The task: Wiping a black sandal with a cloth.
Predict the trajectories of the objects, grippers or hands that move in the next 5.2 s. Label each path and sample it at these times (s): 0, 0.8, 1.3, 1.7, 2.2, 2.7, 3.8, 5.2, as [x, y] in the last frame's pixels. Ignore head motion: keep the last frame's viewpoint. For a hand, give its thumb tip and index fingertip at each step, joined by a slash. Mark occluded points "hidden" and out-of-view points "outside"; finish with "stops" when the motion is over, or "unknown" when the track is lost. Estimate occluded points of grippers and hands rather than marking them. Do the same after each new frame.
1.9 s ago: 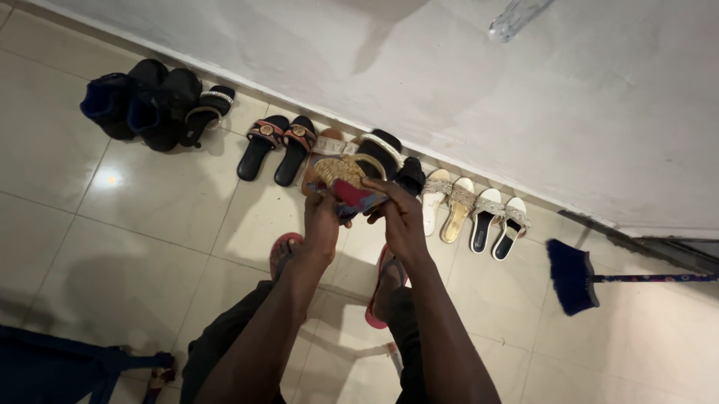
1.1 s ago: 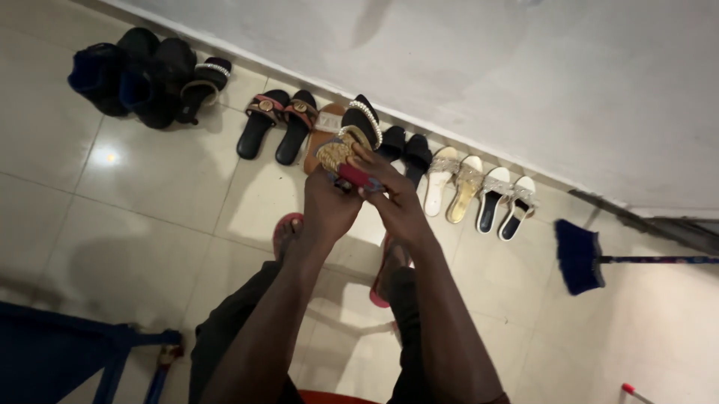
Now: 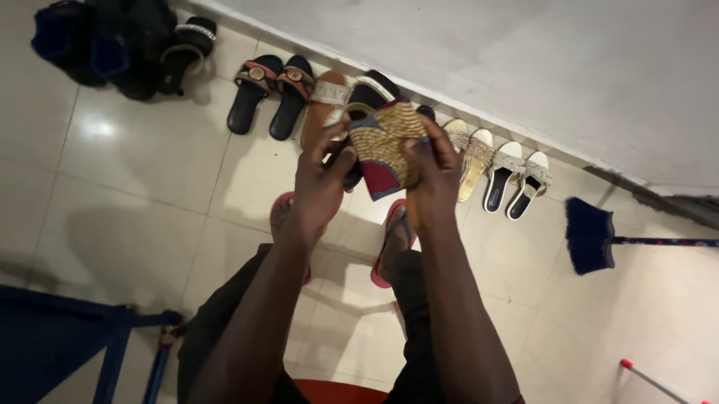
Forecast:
black heeled sandal with pearl straps: [366, 109] [385, 125] [381, 113] [338, 112] [332, 108] [319, 110] [338, 154] [327, 148]
patterned yellow, red and blue cloth: [388, 148] [450, 143] [404, 192] [370, 215] [333, 226] [335, 219] [362, 210] [348, 219]
left hand: [355, 149]/[358, 130] [356, 172]/[352, 139] [347, 143]/[353, 135] [313, 135]/[320, 133] [316, 143]/[320, 121] [312, 140]/[309, 119] [341, 179]/[341, 155] [319, 146]/[323, 129]
right hand: [412, 147]/[421, 115] [477, 137]/[470, 122] [402, 157]/[408, 120] [366, 194]/[343, 178] [318, 208]/[313, 193] [332, 194]/[329, 185] [350, 183]/[353, 163] [336, 188]/[330, 176]

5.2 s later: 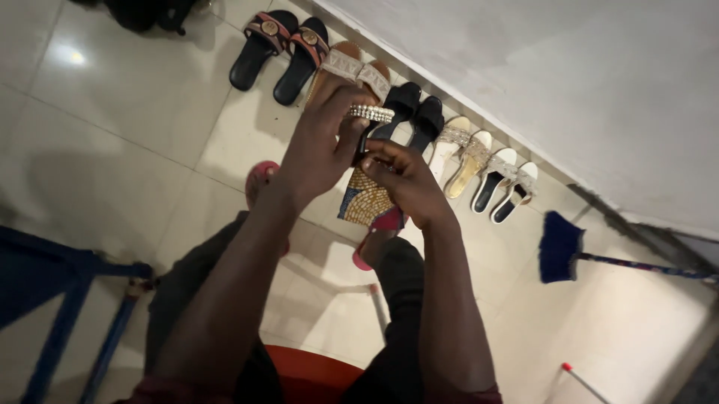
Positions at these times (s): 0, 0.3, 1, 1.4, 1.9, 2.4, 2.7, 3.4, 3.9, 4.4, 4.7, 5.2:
black heeled sandal with pearl straps: [365, 121] [362, 109] [359, 104] [300, 63] [337, 130] [192, 94] [402, 126] [353, 119] [298, 115] [399, 124] [292, 94] [349, 105]
patterned yellow, red and blue cloth: [368, 200] [362, 191] [365, 190] [400, 174] [446, 159] [499, 170] [524, 170] [513, 164] [510, 164] [509, 162] stops
left hand: [361, 118]/[370, 101] [357, 116]/[358, 92] [373, 127]/[381, 139] [320, 83]/[335, 93] [354, 138]/[367, 147] [215, 74]/[236, 91] [390, 141]/[385, 155] [342, 117]/[354, 132] [368, 127]/[362, 150] [392, 135]/[383, 159] [322, 101]/[332, 118] [342, 122]/[341, 132]
right hand: [363, 165]/[357, 151] [361, 150]/[354, 151] [372, 158]/[371, 116] [413, 146]/[428, 110] [479, 130]/[487, 116] [543, 156]/[546, 145] [574, 165]/[576, 151] [564, 156]/[549, 147] [560, 155]/[547, 148] [559, 152]/[545, 145] [557, 151]/[544, 144] [553, 151]/[538, 143]

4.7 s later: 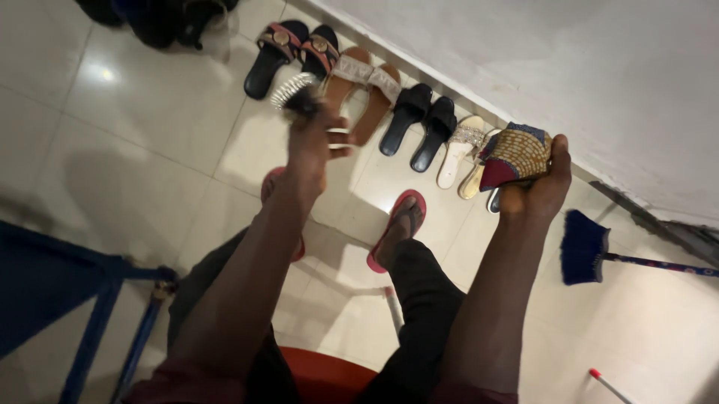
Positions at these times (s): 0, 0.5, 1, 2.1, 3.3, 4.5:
black heeled sandal with pearl straps: [301, 99] [355, 107] [225, 114] [366, 97] [412, 131] [415, 154]
patterned yellow, red and blue cloth: [516, 156] [513, 155] [506, 151] [500, 157] [538, 156] [484, 153]
left hand: [329, 104]/[340, 120] [349, 123]/[349, 133] [331, 98]/[315, 134] [329, 100]/[336, 96] [403, 179]/[406, 153] [374, 167]/[383, 151]
right hand: [565, 142]/[552, 136] [562, 142]/[546, 135] [554, 139]/[538, 132] [544, 146]/[529, 136] [584, 159]/[586, 143] [523, 139]/[532, 123]

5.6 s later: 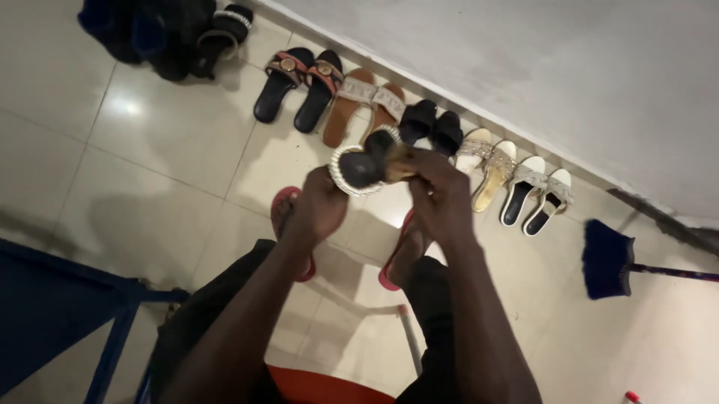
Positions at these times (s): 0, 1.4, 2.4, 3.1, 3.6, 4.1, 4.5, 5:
black heeled sandal with pearl straps: [366, 162] [315, 149] [315, 113] [339, 132] [341, 122] [325, 129] [351, 123] [323, 110]
patterned yellow, red and blue cloth: [400, 164] [390, 160] [360, 212] [361, 208] [371, 204] [373, 215] [372, 209] [348, 207]
left hand: [348, 180]/[360, 171] [311, 140]/[330, 165] [340, 174]/[346, 159] [347, 173]/[340, 147] [335, 161]/[336, 139] [366, 192]/[362, 168] [343, 155]/[333, 137] [335, 150]/[346, 150]
right hand: [413, 177]/[398, 162] [403, 153]/[396, 135] [336, 180]/[351, 143] [366, 149]/[372, 131] [390, 145]/[377, 133] [394, 150]/[376, 140] [388, 148]/[382, 130] [345, 170]/[347, 133]

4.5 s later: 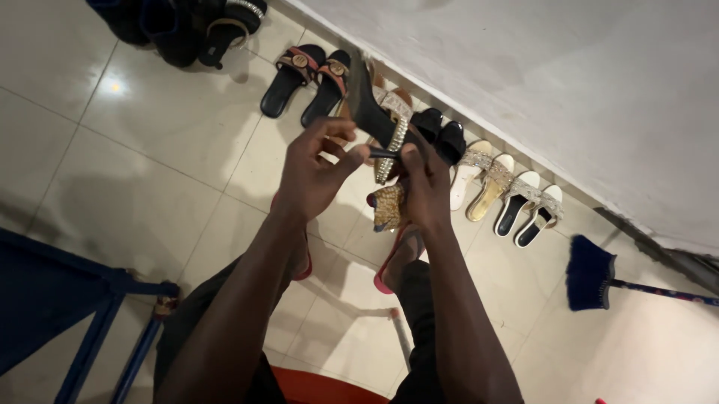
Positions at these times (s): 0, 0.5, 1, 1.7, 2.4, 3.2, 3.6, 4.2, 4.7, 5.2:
black heeled sandal with pearl straps: [374, 118] [348, 103] [365, 92] [363, 92] [354, 91] [304, 107] [303, 115] [320, 116] [305, 125] [286, 122]
patterned yellow, red and blue cloth: [388, 206] [367, 204] [368, 194] [368, 191] [371, 192] [335, 216] [350, 220] [345, 225] [354, 235] [339, 241]
left hand: [366, 151]/[355, 131] [355, 144]/[366, 145] [345, 135]/[359, 141] [342, 138]/[353, 147] [350, 135]/[364, 153] [307, 103]/[321, 103] [302, 111]/[317, 115] [317, 122]/[330, 127] [300, 109]/[320, 124] [281, 108]/[298, 108]
right hand: [409, 146]/[404, 127] [367, 166]/[372, 128] [374, 162]/[379, 125] [376, 166]/[379, 129] [381, 170]/[381, 132] [339, 201]/[347, 160] [353, 190]/[365, 145] [364, 165]/[355, 169] [358, 165]/[347, 168] [342, 173]/[328, 169]

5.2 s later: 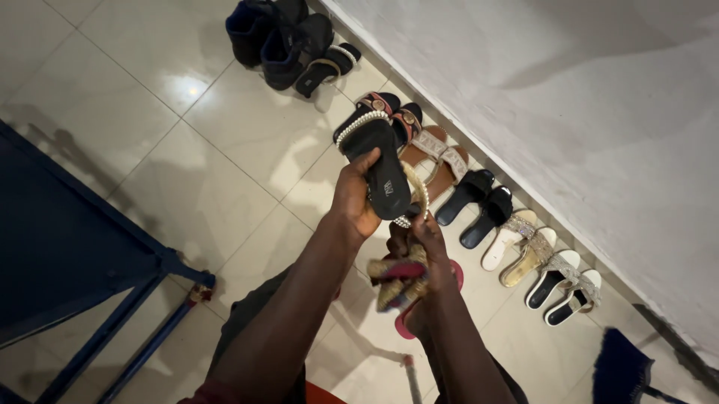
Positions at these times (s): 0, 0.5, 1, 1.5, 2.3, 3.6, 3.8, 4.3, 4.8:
black heeled sandal with pearl straps: [377, 163] [376, 145] [368, 139] [370, 140] [377, 140] [377, 142] [380, 141] [380, 138] [390, 136]
patterned yellow, red and blue cloth: [399, 278] [392, 267] [392, 269] [396, 251] [391, 253] [391, 254] [398, 256] stops
left hand: [374, 150]/[387, 153] [385, 148]/[382, 134] [381, 144]/[376, 121] [386, 153]/[371, 129] [389, 152]/[381, 137] [391, 149]/[381, 136] [393, 150]/[383, 137] [390, 148]/[384, 131] [412, 178]/[407, 152]
right hand: [419, 219]/[403, 212] [408, 227]/[408, 217] [415, 220]/[410, 211] [419, 211]/[421, 203] [414, 211]/[417, 195] [398, 219]/[423, 183] [406, 215]/[421, 185] [424, 210]/[420, 187] [427, 208]/[427, 181]

